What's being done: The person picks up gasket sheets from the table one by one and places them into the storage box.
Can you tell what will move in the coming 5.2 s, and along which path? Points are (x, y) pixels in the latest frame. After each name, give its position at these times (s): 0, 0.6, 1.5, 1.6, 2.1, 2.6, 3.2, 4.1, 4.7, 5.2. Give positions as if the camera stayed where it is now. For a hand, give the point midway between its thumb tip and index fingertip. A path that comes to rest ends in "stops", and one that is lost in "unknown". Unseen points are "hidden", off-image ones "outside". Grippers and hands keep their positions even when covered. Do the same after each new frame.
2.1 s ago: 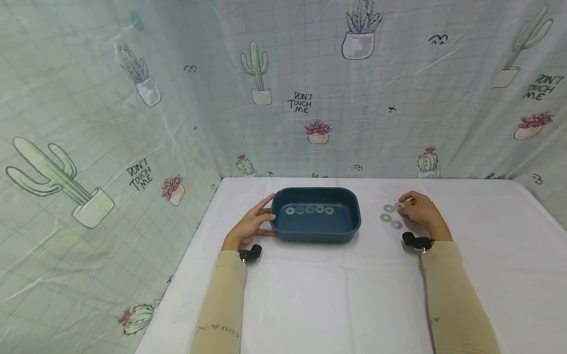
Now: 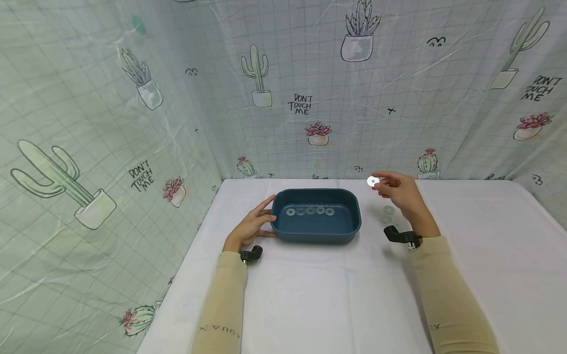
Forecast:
silver ring gasket: (373, 181) (357, 182) (334, 195) (332, 197) (321, 204) (313, 208) (300, 206) (288, 208) (290, 218) (290, 220)
right hand: (375, 180) (357, 181) (334, 194) (331, 196) (319, 203) (312, 207) (297, 204) (287, 207) (289, 217) (290, 218)

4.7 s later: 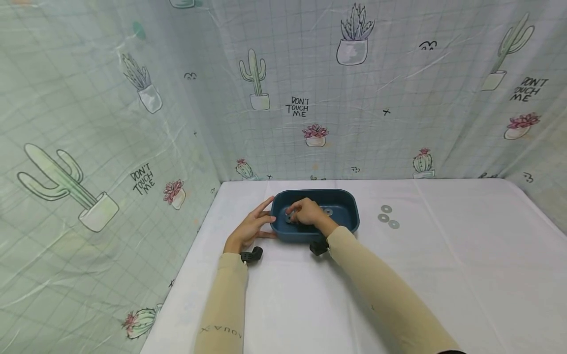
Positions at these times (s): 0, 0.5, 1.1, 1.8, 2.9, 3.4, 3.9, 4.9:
right hand: (288, 218) (289, 219) (288, 208) (362, 197) (393, 225) (392, 226) (391, 224) (386, 218)

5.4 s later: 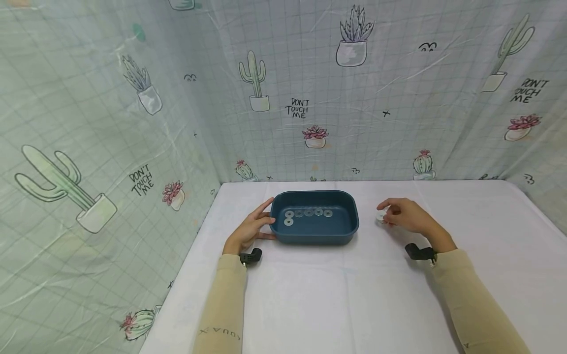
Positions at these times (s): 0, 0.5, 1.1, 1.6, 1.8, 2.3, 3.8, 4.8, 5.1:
silver ring gasket: (380, 217) (375, 205) (365, 203) (351, 206) (343, 208) (330, 215) (295, 207) (300, 221) (299, 221)
right hand: (381, 215) (375, 205) (366, 202) (351, 204) (343, 207) (329, 215) (294, 207) (301, 220) (301, 220)

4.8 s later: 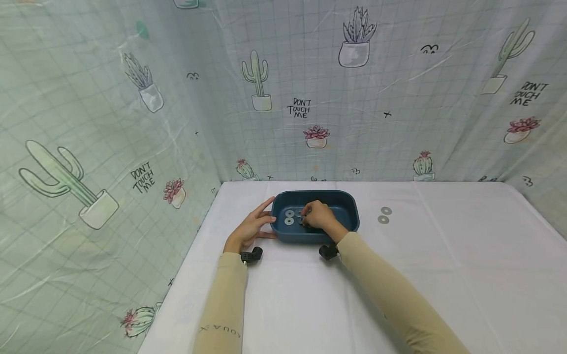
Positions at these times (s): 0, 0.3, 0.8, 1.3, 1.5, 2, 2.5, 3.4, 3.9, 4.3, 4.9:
right hand: (301, 220) (301, 220) (298, 209) (335, 192) (366, 192) (382, 213) (382, 220) stops

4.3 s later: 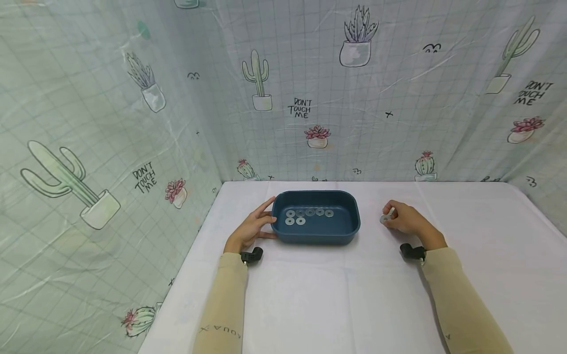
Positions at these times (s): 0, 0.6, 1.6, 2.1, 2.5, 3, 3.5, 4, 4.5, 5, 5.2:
silver ring gasket: (385, 218) (386, 218) (383, 211) (383, 205) (379, 201) (372, 199) (365, 196) (355, 195) (344, 198) (329, 203) (324, 205)
right hand: (384, 220) (385, 221) (384, 211) (382, 204) (381, 201) (374, 198) (365, 196) (356, 195) (344, 198) (328, 202) (323, 204)

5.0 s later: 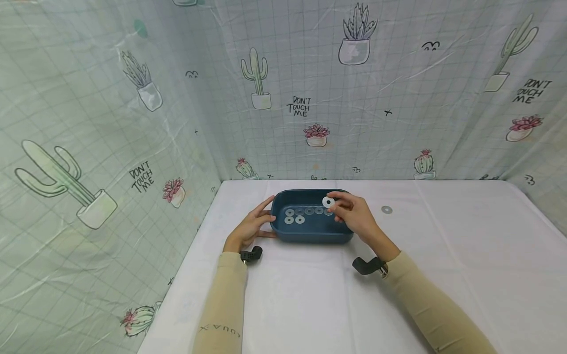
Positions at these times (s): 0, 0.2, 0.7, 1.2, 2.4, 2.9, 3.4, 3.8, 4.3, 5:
silver ring gasket: (328, 202) (323, 204) (316, 206) (311, 203) (312, 220) stops
right hand: (327, 201) (322, 203) (315, 205) (310, 203) (312, 217) (312, 218) (311, 205) (320, 192) (359, 186) (388, 196)

